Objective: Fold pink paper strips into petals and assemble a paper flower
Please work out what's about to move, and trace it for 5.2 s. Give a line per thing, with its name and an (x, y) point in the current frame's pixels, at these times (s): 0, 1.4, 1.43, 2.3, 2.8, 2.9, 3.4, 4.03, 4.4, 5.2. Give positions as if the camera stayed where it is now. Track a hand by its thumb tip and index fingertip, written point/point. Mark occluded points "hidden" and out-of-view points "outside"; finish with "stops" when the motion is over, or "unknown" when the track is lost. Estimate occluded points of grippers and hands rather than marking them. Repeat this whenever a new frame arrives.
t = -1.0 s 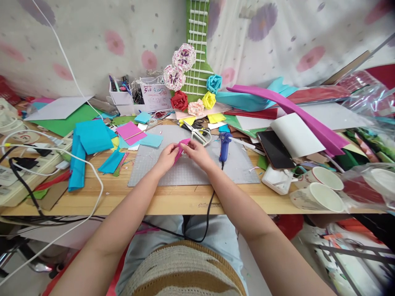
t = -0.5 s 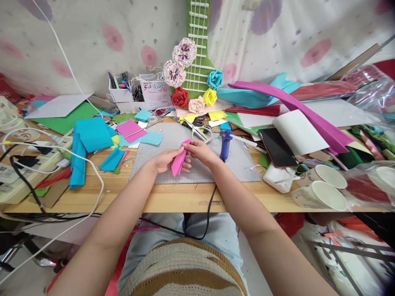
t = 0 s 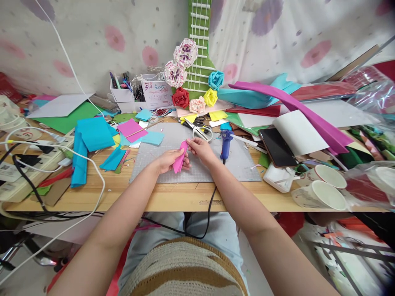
folded pink paper strip: (180, 157) (167, 140) (167, 141) (166, 140) (167, 141) (167, 141) (170, 143) (169, 147) stops
left hand: (186, 149)/(188, 156) (165, 132)/(171, 137) (164, 132)/(171, 137) (164, 132)/(170, 137) (165, 133)/(171, 138) (165, 133)/(170, 138) (166, 134)/(173, 135) (163, 136)/(166, 136) (163, 136)/(165, 136) (169, 138)/(169, 135)
right hand: (185, 138)/(189, 144) (173, 155)/(178, 149) (173, 154)/(178, 149) (175, 149)/(179, 153) (177, 151)/(180, 153) (175, 150)/(179, 151) (175, 148)/(178, 153) stops

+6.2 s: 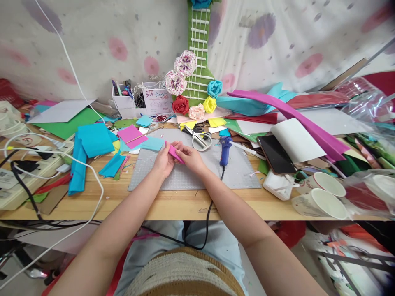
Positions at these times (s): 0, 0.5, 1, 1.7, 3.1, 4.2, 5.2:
right hand: (174, 151)/(177, 156) (172, 156)/(175, 160) (173, 154)/(176, 158) (172, 156)/(176, 157) (173, 156)/(174, 159) (175, 161)/(178, 160) (173, 156)/(179, 162)

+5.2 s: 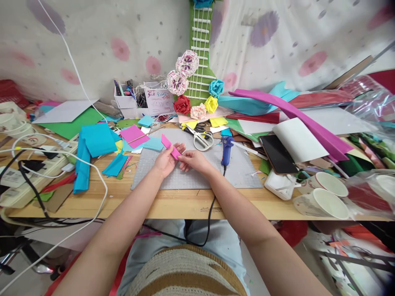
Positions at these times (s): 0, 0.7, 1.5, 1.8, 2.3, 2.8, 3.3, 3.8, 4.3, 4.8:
folded pink paper strip: (172, 148) (139, 138) (141, 139) (159, 144) (170, 150) (174, 151) (172, 150) (170, 149) (172, 152) (168, 146)
small clear tape roll: hidden (154, 127) (159, 129) (177, 153) (188, 156) stops
thin wooden stick: (139, 138) (146, 134) (154, 142) stops
left hand: (173, 146)/(179, 144) (139, 136)/(146, 135) (142, 136)/(147, 136) (161, 140)/(165, 142) (174, 149)/(176, 149) (181, 148)/(181, 152) (182, 153)/(180, 153) (180, 152)/(178, 152) (182, 155)/(177, 157) (179, 147)/(174, 148)
right hand: (175, 156)/(181, 161) (158, 129)/(159, 129) (161, 129)/(162, 132) (182, 152)/(180, 153) (189, 151)/(190, 155) (184, 150)/(188, 158) (184, 154)/(184, 159) (187, 158)/(182, 157) (185, 161)/(183, 160) (182, 159)/(184, 157)

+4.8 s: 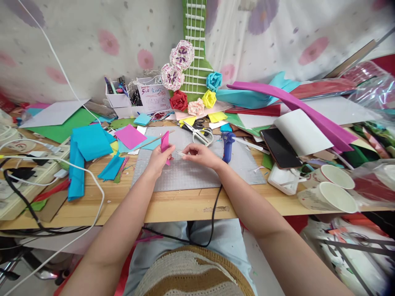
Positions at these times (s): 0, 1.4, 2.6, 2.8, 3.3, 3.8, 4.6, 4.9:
folded pink paper strip: (165, 146) (162, 144) (174, 154) (175, 154) (175, 155) (174, 158) (171, 154) (174, 146)
left hand: (178, 146)/(173, 147) (175, 143)/(171, 146) (185, 155)/(179, 158) (185, 156)/(180, 159) (184, 157)/(180, 159) (179, 155)/(179, 160) (172, 147)/(167, 139) (189, 155)/(182, 153)

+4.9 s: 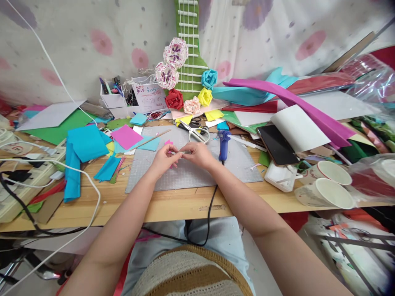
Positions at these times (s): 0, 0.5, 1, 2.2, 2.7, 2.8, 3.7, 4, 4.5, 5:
folded pink paper strip: (169, 146) (169, 146) (169, 146) (169, 146) (169, 146) (169, 146) (169, 146) (169, 146) (166, 155) (167, 154)
small clear tape roll: (184, 153) (183, 156) (183, 155) (184, 166) (178, 152) (177, 152) hidden hidden hidden hidden
left hand: (183, 154)/(177, 153) (181, 157)/(177, 156) (183, 155)/(177, 155) (185, 158)/(179, 159) (177, 142)/(173, 143) (176, 139)/(171, 135) (171, 154)/(175, 134) (172, 159)/(175, 136) (172, 155)/(160, 144) (172, 155)/(163, 150)
right hand: (180, 154)/(178, 154) (180, 159)/(177, 158) (177, 160)/(177, 158) (183, 165)/(182, 165) (181, 153)/(179, 152) (181, 148)/(180, 140) (184, 150)/(183, 138) (182, 147)/(184, 141) (182, 148)/(186, 149) (182, 149)/(181, 151)

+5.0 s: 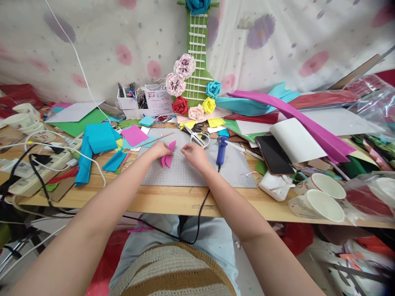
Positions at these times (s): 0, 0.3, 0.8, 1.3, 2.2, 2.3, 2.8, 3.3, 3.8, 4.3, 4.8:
folded pink paper strip: (169, 154) (173, 147) (172, 150) (167, 148) (162, 148) (163, 147) (163, 148) (162, 148) (163, 148) (165, 150) (168, 146)
left hand: (173, 155)/(166, 150) (177, 142)/(175, 143) (175, 142)/(174, 142) (166, 141)/(168, 142) (163, 142)/(164, 141) (164, 142)/(164, 141) (165, 144)/(164, 142) (164, 144)/(164, 141) (164, 143)/(165, 142) (166, 144)/(166, 144) (171, 145)/(175, 143)
right hand: (182, 150)/(181, 152) (180, 147)/(181, 149) (178, 151)/(178, 153) stops

